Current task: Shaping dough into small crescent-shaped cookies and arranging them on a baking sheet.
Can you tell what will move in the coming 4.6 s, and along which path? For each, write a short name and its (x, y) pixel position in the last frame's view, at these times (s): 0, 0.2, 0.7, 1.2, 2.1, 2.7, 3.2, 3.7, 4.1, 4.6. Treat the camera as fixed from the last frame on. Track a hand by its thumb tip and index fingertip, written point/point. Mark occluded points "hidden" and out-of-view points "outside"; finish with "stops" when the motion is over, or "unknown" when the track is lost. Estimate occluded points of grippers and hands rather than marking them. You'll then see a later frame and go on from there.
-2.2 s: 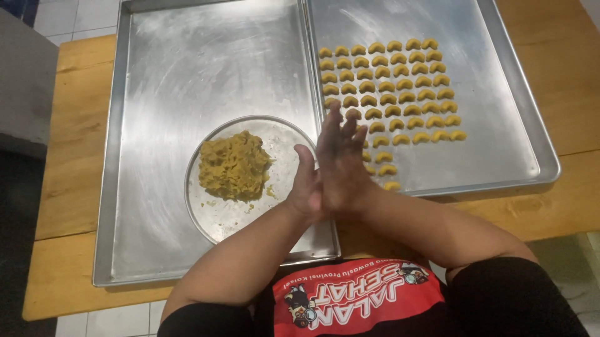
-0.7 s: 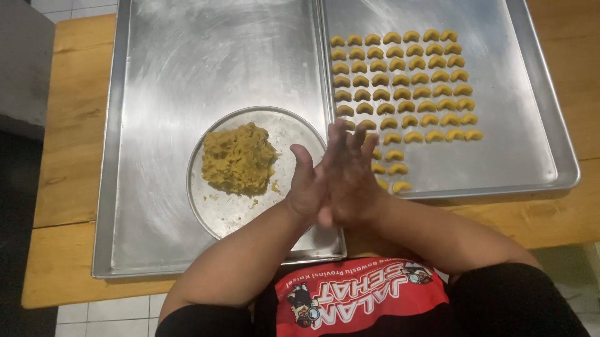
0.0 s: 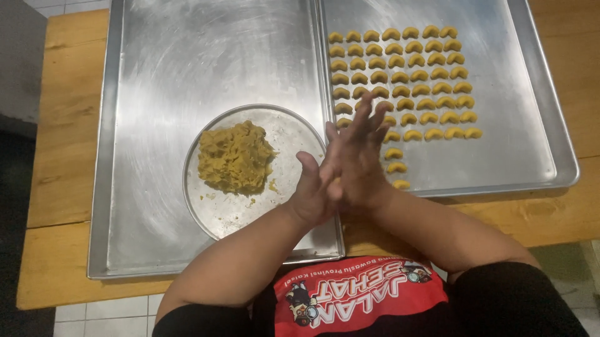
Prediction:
small yellow dough piece: hidden hidden hidden hidden (353, 182) (378, 182) (415, 147) (418, 145) (413, 147) (413, 148)
left hand: (296, 152)/(352, 114) (290, 158)/(357, 121) (297, 155)/(346, 120) (300, 184)/(353, 110) (309, 148)/(347, 127) (363, 164)/(357, 133) (375, 165)/(363, 133) (371, 161)/(363, 133) stops
right hand: (330, 192)/(362, 107) (318, 227)/(337, 139) (333, 178)/(364, 101) (314, 207)/(336, 124) (353, 190)/(351, 177) (380, 182)/(379, 170) (421, 147)/(419, 138) (419, 151)/(420, 137) (417, 153)/(412, 141) (415, 151)/(412, 143)

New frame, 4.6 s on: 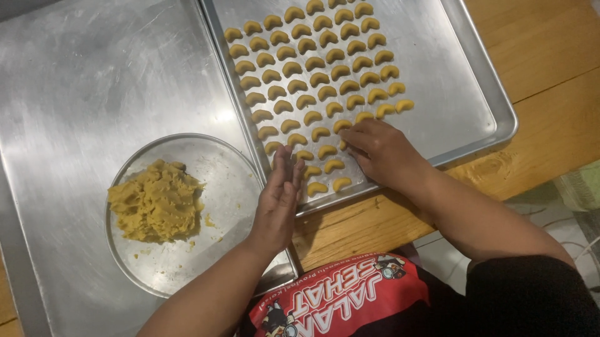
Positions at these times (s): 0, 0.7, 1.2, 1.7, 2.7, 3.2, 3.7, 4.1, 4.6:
small yellow dough piece: hidden hidden hidden hidden (200, 199) hidden hidden hidden (146, 211)
left hand: (289, 183)/(280, 148) (294, 181)/(281, 148) (162, 189)/(174, 160) (108, 184)/(122, 160) (165, 172)/(213, 151) (153, 180)/(197, 151) (154, 198)/(217, 172) (129, 200)/(207, 159) (63, 205)/(128, 150)
right hand: (346, 147)/(342, 139) (340, 147)/(348, 133) (265, 209)/(254, 201) (194, 200)/(192, 194) (199, 209)/(191, 214) (169, 260)/(151, 188) (200, 307)/(145, 254) (168, 255)/(127, 166) (207, 179)/(209, 170)

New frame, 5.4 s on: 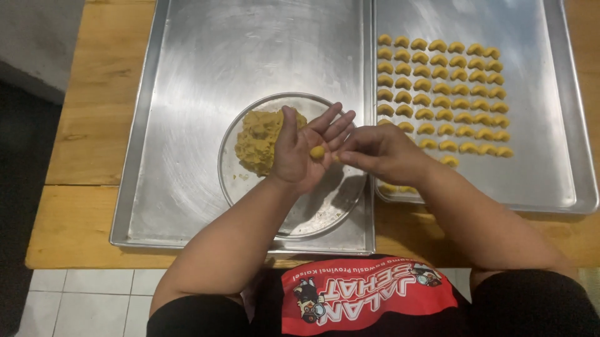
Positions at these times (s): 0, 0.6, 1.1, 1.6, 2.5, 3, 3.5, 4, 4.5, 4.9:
small yellow dough piece: (318, 152) (350, 166) (383, 180) hidden hidden (378, 171) (388, 170) (389, 165) (383, 168) (379, 171)
left hand: (277, 108)/(338, 103) (342, 111)/(391, 118) (337, 134)/(414, 112) (343, 127)/(410, 121) (360, 124)/(411, 122) (334, 123)/(400, 124) (334, 128)/(395, 115) (341, 127)/(397, 117) (346, 121)/(414, 118) (330, 120)/(403, 118)
right hand: (338, 158)/(337, 158) (376, 243)/(365, 143) (361, 192)/(381, 122) (389, 175)/(413, 94) (392, 164)/(423, 90) (449, 147)/(423, 84) (385, 183)/(415, 100) (398, 157)/(424, 86) (388, 161)/(412, 89) (400, 159)/(416, 90)

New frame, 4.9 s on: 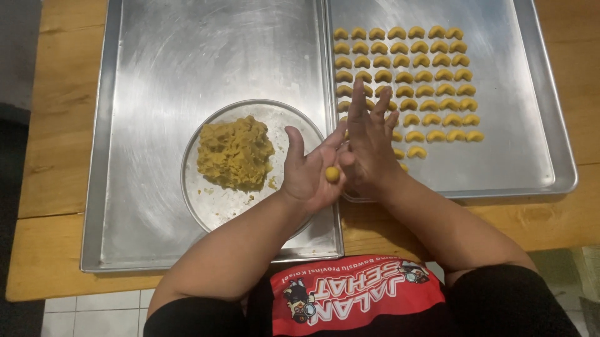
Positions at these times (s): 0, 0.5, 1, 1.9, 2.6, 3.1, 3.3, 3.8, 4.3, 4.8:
left hand: (274, 129)/(352, 117) (288, 137)/(349, 121) (289, 136)/(344, 118) (289, 140)/(347, 122) (290, 132)/(360, 118) (293, 138)/(355, 117) (291, 144)/(349, 121) (291, 141)/(349, 117) (282, 129)/(370, 123) (275, 135)/(327, 121)
right hand: (344, 163)/(358, 87) (341, 167)/(362, 82) (330, 178)/(361, 90) (345, 164)/(377, 80) (330, 188)/(358, 101) (314, 230)/(331, 135) (339, 158)/(371, 83) (338, 162)/(371, 86) (328, 170)/(364, 88) (328, 184)/(335, 153)

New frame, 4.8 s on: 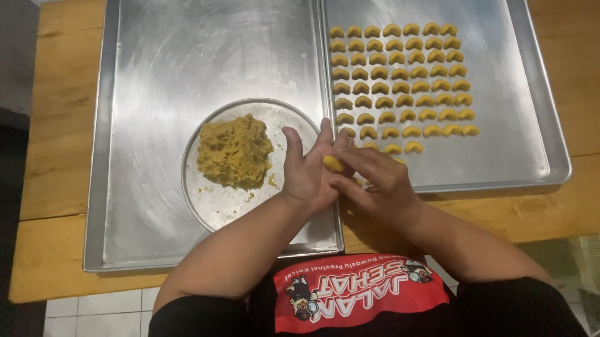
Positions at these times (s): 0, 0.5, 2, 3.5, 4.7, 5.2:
small yellow dough piece: (333, 163) (364, 173) (417, 162) hidden (412, 164) (412, 164)
small yellow dough piece: hidden hidden hidden hidden (262, 146) (278, 154)
left hand: (275, 133)/(326, 120) (345, 140)/(364, 128) (401, 156)/(383, 119) (238, 122)/(245, 100) (226, 111)/(240, 99) (252, 118)/(287, 115)
right hand: (328, 181)/(334, 150) (365, 177)/(365, 166) (433, 167)/(431, 156) (265, 157)/(267, 158) (269, 157)/(263, 135) (283, 156)/(274, 142)

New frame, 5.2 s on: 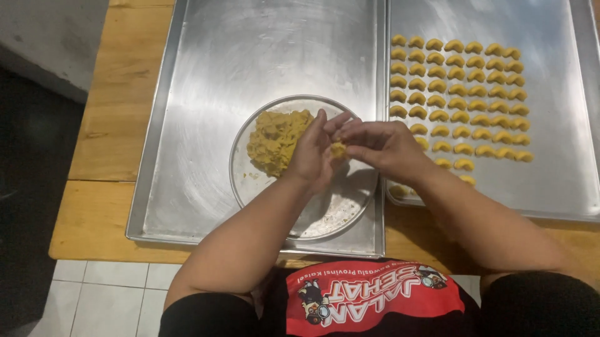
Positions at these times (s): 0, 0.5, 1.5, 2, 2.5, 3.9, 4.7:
small yellow dough piece: (338, 150) (345, 168) (312, 146) (294, 135) (308, 143) (376, 178) hidden
left hand: (318, 110)/(346, 113) (310, 117)/(383, 124) (327, 128)/(392, 125) (249, 93)/(311, 78) (276, 96)/(332, 93) (332, 109)/(405, 111) (346, 117)/(425, 115)
right hand: (344, 153)/(337, 137) (357, 158)/(372, 137) (323, 212)/(349, 123) (332, 153)/(331, 144) (324, 153)/(327, 146) (356, 169)/(373, 115) (366, 206)/(394, 128)

